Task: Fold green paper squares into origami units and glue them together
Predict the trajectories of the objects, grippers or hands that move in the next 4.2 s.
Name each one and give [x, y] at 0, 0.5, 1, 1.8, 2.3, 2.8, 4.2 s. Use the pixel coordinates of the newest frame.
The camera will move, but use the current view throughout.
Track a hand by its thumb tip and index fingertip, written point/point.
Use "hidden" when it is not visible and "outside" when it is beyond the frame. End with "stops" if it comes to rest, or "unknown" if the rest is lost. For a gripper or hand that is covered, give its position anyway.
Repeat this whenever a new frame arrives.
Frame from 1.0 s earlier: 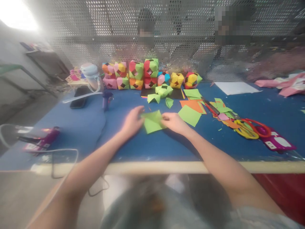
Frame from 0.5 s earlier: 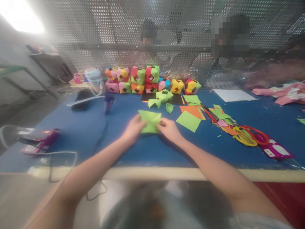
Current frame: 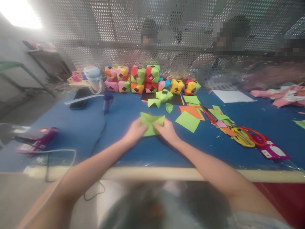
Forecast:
green origami paper: [152, 125] [152, 126] [152, 128] [152, 133] [152, 135] stops
left hand: [148, 127]/[151, 119] [148, 127]/[151, 120] [149, 124]/[152, 123] [153, 128]/[153, 129] [152, 127]/[152, 129] [151, 129]/[150, 132] [151, 129]/[152, 129]
right hand: [155, 124]/[154, 121] [154, 126]/[153, 124] [157, 123]/[157, 121] [157, 124]/[153, 128] [155, 126]/[150, 126] [155, 127]/[153, 128] [155, 128]/[154, 130]

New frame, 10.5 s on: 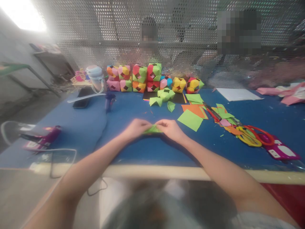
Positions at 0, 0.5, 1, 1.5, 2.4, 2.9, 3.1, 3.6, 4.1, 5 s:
left hand: [152, 126]/[152, 130] [150, 128]/[155, 128] [150, 126]/[151, 128] [153, 130]/[151, 133] [149, 128]/[150, 129] [148, 128]/[148, 127] [148, 128]/[148, 127] [146, 126]/[145, 125] [144, 124]/[143, 123] [147, 127]/[147, 126]
right hand: [157, 127]/[155, 128] [157, 126]/[156, 129] [158, 125]/[156, 128] [156, 128]/[155, 131] [157, 126]/[156, 129] [155, 128]/[154, 129] [157, 126]/[156, 128] [157, 126]/[155, 123] [161, 121]/[165, 129] [158, 125]/[156, 126]

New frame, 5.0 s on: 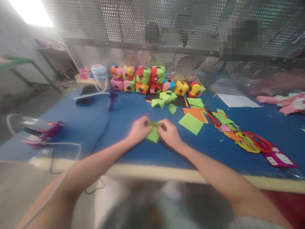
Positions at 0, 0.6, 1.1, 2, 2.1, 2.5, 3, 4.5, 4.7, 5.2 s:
right hand: [160, 127]/[157, 127] [165, 121]/[164, 126] [160, 123]/[163, 131] [160, 124]/[163, 131] [159, 125]/[160, 129] [163, 125]/[160, 126] [162, 128]/[159, 131] [160, 127]/[163, 130] [160, 129]/[161, 132] [159, 127]/[158, 125]

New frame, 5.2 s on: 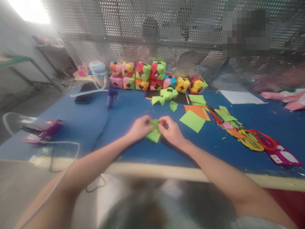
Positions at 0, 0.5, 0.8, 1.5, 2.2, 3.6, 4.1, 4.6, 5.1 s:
right hand: [160, 125]/[159, 123] [158, 127]/[157, 128] [157, 127]/[156, 128] [158, 124]/[161, 133] stops

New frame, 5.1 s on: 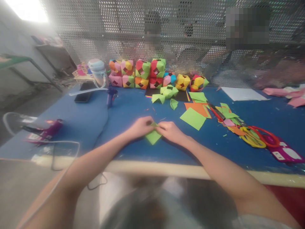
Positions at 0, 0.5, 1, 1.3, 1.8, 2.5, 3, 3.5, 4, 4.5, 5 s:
right hand: [155, 127]/[163, 133] [155, 127]/[163, 133] [156, 128]/[163, 132] [156, 128]/[163, 132] [158, 122]/[160, 130] [160, 119]/[161, 128] [157, 123]/[159, 130] [157, 124]/[158, 129] [158, 125]/[156, 127] [159, 124]/[159, 128] [158, 125]/[159, 129]

